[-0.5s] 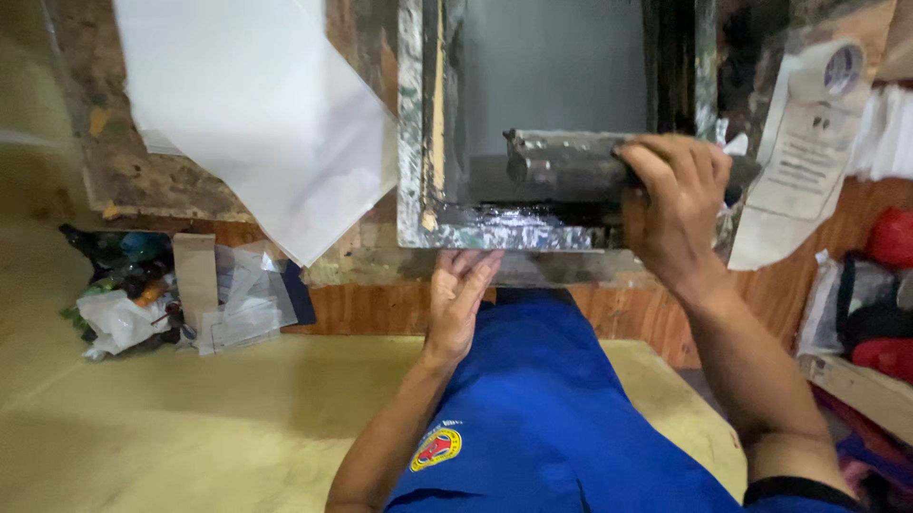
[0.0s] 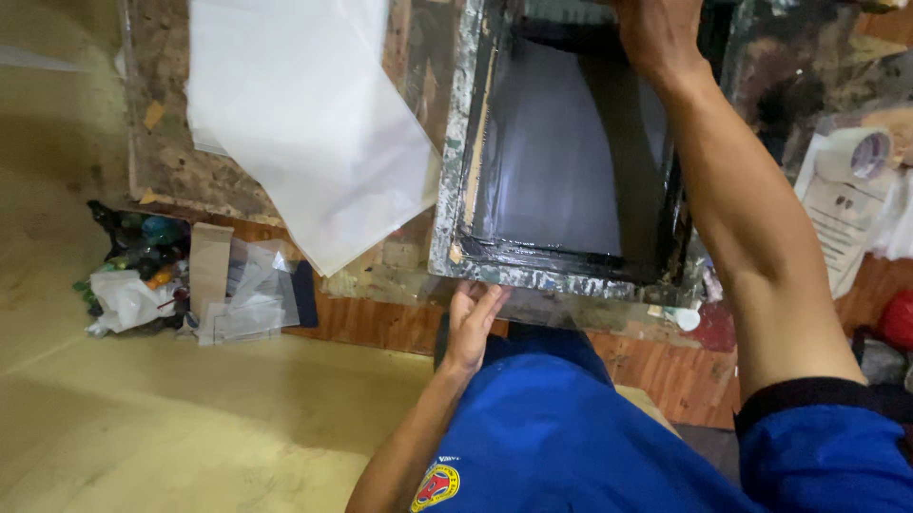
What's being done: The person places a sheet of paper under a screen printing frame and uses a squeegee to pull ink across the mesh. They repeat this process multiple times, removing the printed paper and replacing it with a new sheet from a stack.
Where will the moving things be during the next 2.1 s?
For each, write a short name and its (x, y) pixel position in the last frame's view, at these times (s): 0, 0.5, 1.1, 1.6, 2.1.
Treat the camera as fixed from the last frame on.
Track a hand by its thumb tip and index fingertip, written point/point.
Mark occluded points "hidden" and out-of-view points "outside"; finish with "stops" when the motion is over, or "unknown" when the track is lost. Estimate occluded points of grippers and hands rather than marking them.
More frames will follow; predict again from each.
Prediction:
ink-stained squeegee: (635, 11) (608, 123) (580, 236) (580, 171) (602, 63)
left hand: (499, 286)/(491, 269) (496, 285)/(490, 271) (495, 269)/(486, 266) (490, 269)/(482, 266) (490, 280)/(484, 277)

